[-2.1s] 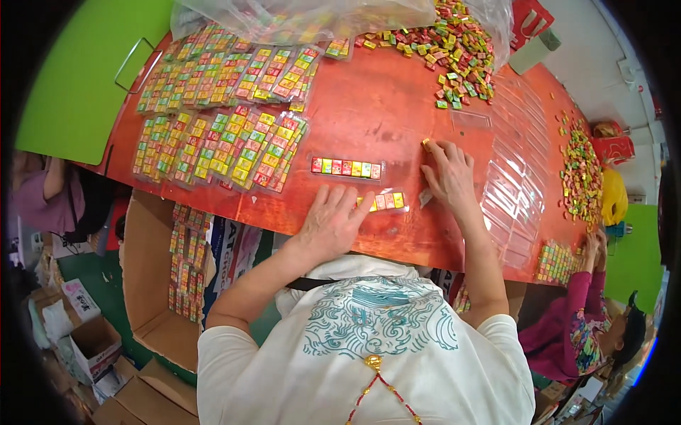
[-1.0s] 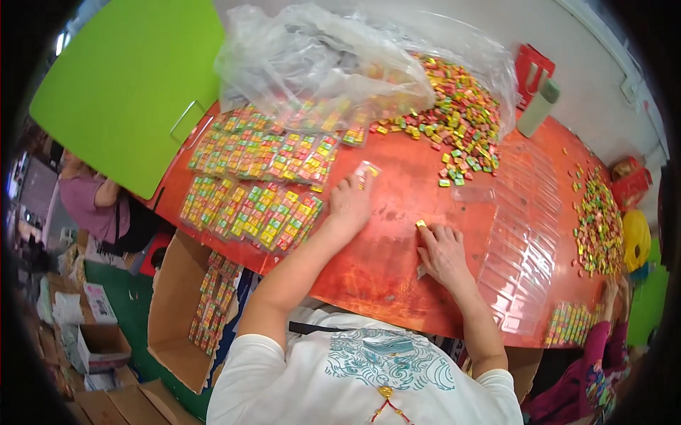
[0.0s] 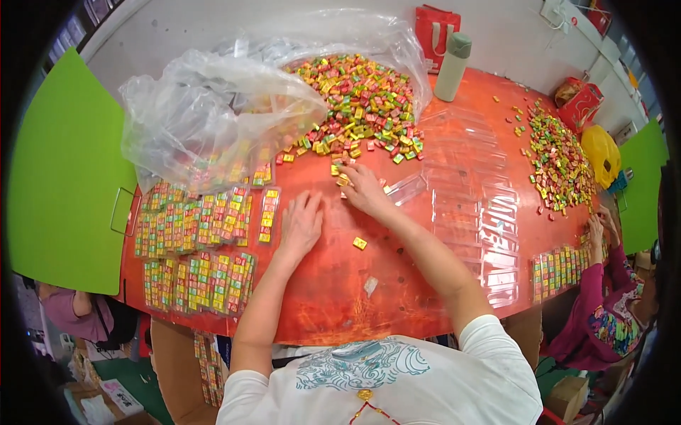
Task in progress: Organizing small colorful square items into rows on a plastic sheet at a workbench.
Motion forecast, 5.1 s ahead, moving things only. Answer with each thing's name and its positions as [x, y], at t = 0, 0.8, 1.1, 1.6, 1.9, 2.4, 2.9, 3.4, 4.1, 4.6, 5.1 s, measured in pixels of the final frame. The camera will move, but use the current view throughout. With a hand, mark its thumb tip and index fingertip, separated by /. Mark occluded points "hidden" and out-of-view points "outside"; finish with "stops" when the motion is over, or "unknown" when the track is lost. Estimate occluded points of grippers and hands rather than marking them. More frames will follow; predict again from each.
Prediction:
bunch of small colorful squares: [345, 175] [344, 220] [330, 220] [333, 231] [337, 230] [330, 234] [328, 238] [335, 235] [328, 240] [331, 237] [341, 231]
left hand: [319, 213]/[318, 193] [319, 237]/[316, 215] [311, 233]/[306, 210] [324, 242]/[316, 230] [332, 235]/[326, 225] [317, 244]/[310, 232] [324, 246]/[320, 229] [333, 241]/[326, 228] [325, 248]/[319, 239] [337, 245]/[325, 225] [338, 238]/[331, 225]
right hand: [345, 183]/[346, 166] [354, 226]/[352, 215] [337, 227]/[338, 213] [344, 240]/[343, 225] [350, 240]/[349, 227] [341, 232]/[345, 223] [340, 238]/[340, 226] [351, 237]/[353, 223] [335, 239]/[336, 231] [342, 234]/[339, 227] [366, 215]/[365, 209]

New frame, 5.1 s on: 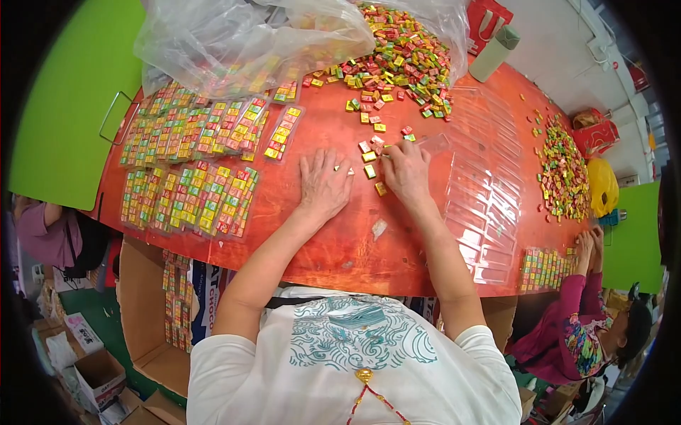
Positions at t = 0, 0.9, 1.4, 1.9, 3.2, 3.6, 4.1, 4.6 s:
clear plastic tray: hidden hidden hidden [433, 189] [428, 235] [372, 215] [362, 221] [362, 221]
clear plastic tray: hidden hidden hidden hidden [428, 258] [380, 251] [367, 259] [367, 259]
clear plastic tray: hidden hidden hidden hidden [414, 278] [368, 272] stops
bunch of small colorful squares: [356, 168] [354, 167] [358, 167] [359, 165] [362, 163] [351, 167] [346, 169] [359, 188]
left hand: [350, 174]/[346, 160] [351, 175]/[348, 156] [352, 174]/[352, 156] [347, 176]/[347, 158] [349, 173]/[349, 152] [320, 174]/[320, 148] [332, 182]/[328, 166] [346, 197]/[351, 178]
right hand: [385, 159]/[385, 152] [364, 154]/[363, 142] [376, 167]/[384, 159] [411, 181]/[414, 171] [390, 260]/[406, 233] [345, 249]/[347, 220] [357, 173]/[360, 161] [373, 191]/[371, 180]

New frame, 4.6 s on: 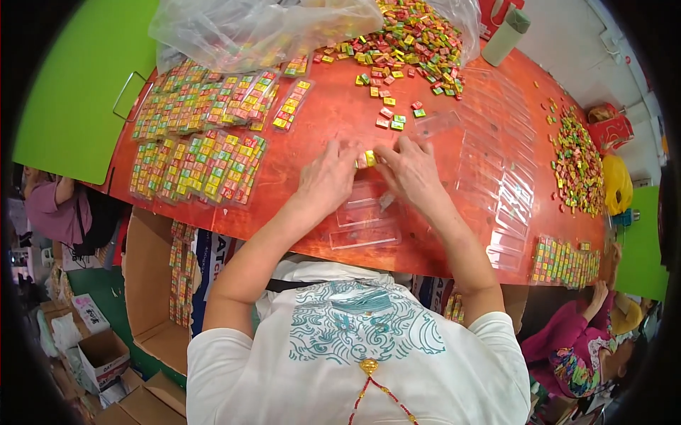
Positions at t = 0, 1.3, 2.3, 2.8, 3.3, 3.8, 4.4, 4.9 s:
clear plastic tray: [365, 192] [379, 187] [384, 189] [377, 187] [320, 130] [291, 104] stops
bunch of small colorful squares: [366, 159] [379, 186] [388, 188] [381, 186] [322, 127] [291, 104] stops
bunch of small colorful squares: [390, 119] [390, 119] [390, 119] [390, 119] [390, 119] [390, 119] [387, 128] [376, 159]
left hand: [353, 168]/[358, 150] [357, 224]/[357, 183] [374, 204]/[379, 175] [380, 196]/[382, 172] [328, 137]/[324, 116] [326, 119]/[324, 95] [374, 131]/[379, 121] [360, 161]/[370, 147]
right hand: [380, 163]/[379, 152] [376, 204]/[366, 189] [416, 194]/[409, 181] [405, 197]/[395, 181] [398, 200]/[395, 180] [396, 202]/[396, 183] [397, 134]/[398, 126] [386, 161]/[381, 147]

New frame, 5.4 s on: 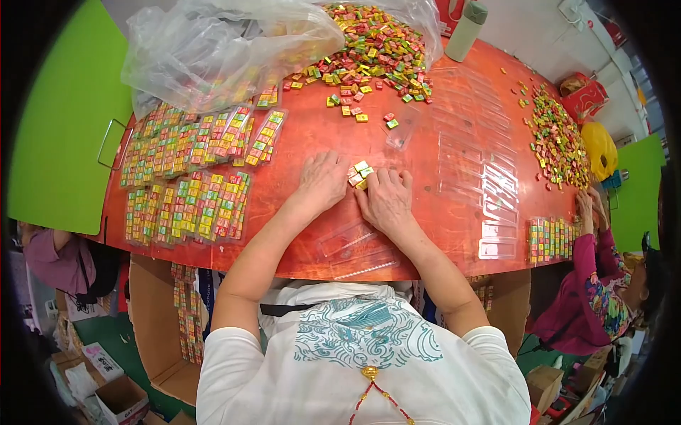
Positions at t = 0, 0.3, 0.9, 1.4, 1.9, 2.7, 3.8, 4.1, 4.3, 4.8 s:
bunch of small colorful squares: [360, 175] [361, 178] [376, 182] [367, 177] [351, 177] [370, 177] [356, 179] stops
small yellow square: [362, 118] [362, 118] [362, 118] [362, 118] [362, 118] [362, 118] [363, 119] [365, 135] [384, 158] [384, 168]
left hand: [343, 174]/[341, 166] [348, 181]/[346, 174] [361, 174]/[368, 160] [349, 177]/[353, 169] [331, 184]/[327, 171] [366, 181]/[368, 168] [347, 161]/[346, 142] [344, 122]/[344, 109] [345, 115]/[347, 107] [321, 143]/[317, 136]
right hand: [359, 190]/[370, 180] [364, 193]/[373, 185] [383, 198]/[393, 191] [380, 185]/[386, 176] [368, 183]/[367, 167] [385, 182]/[384, 170] [365, 127]/[368, 118] [370, 139]/[375, 137] [387, 164]/[393, 158] [385, 176]/[392, 168]

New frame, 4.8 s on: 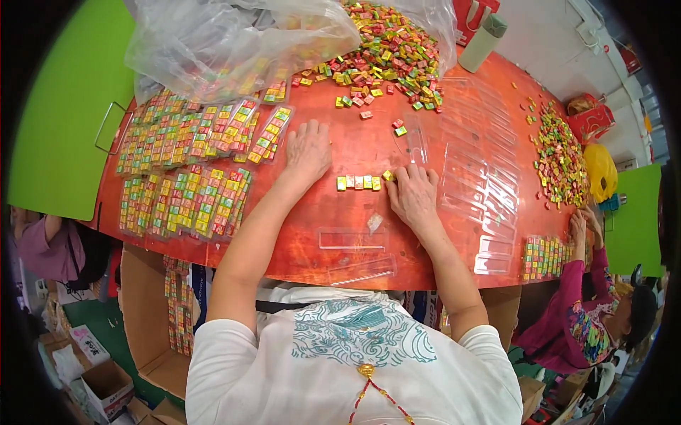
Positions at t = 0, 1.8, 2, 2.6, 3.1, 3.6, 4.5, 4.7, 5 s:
clear plastic tray: [352, 240] [352, 240] [352, 240] [352, 240] [350, 239] [348, 237] [334, 224] [341, 208] [311, 167]
bunch of small colorful squares: [359, 183] [357, 182] [362, 181] [359, 204] [352, 237] [352, 237] [336, 223] [344, 207] [313, 166]
left hand: [326, 142]/[323, 135] [340, 196]/[342, 169] [339, 193]/[343, 172] [341, 209]/[343, 196] [330, 239]/[332, 212] [347, 263]/[353, 225] [340, 236]/[351, 212] [339, 222]/[345, 197] [316, 181]/[318, 158]
right hand: [389, 183]/[396, 175] [389, 185]/[391, 169] [383, 191]/[383, 170] [376, 210]/[374, 197] [383, 241]/[382, 221] [381, 235]/[379, 229] [365, 234]/[360, 221] [375, 222]/[371, 210] [378, 219]/[377, 205]

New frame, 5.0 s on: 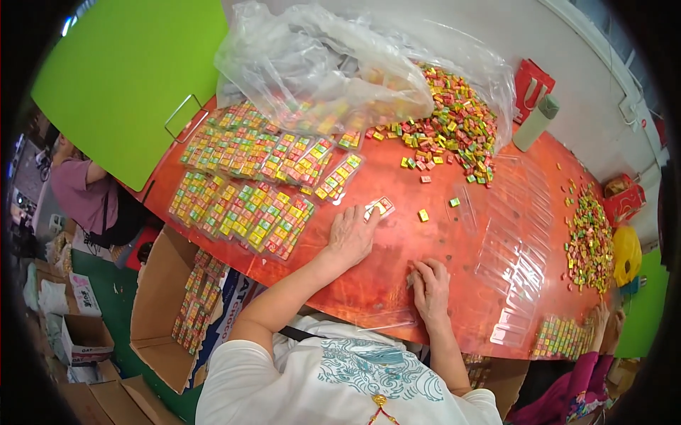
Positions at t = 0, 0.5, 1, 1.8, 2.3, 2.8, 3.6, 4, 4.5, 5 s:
clear plastic tray: [367, 216] [340, 168] [341, 170] [330, 170] stops
clear plastic tray: [385, 318] [385, 318] [385, 318] [385, 322] [385, 254] [388, 253] [385, 267] stops
bunch of small colorful squares: [369, 215] [340, 168] [341, 170] [330, 170] stops
bunch of small colorful squares: hidden hidden hidden [416, 165] [416, 165] [402, 156] [409, 221] [407, 220] [408, 216] [403, 220]
left hand: [368, 229]/[375, 208] [352, 184]/[354, 161] [355, 186]/[363, 166] [388, 329]/[413, 307] [387, 275]/[411, 263] [394, 275]/[412, 263] [378, 186]/[378, 164] [380, 233]/[390, 208] [385, 216]/[394, 206] [370, 209]/[377, 201]
right hand: [415, 276]/[417, 263] [412, 277]/[413, 264] [409, 281]/[412, 268] [428, 269]/[427, 259] [434, 214]/[439, 202] [392, 163]/[398, 151] [420, 231]/[420, 214] [415, 242]/[418, 223] [419, 235]/[423, 225] [384, 232]/[391, 219]

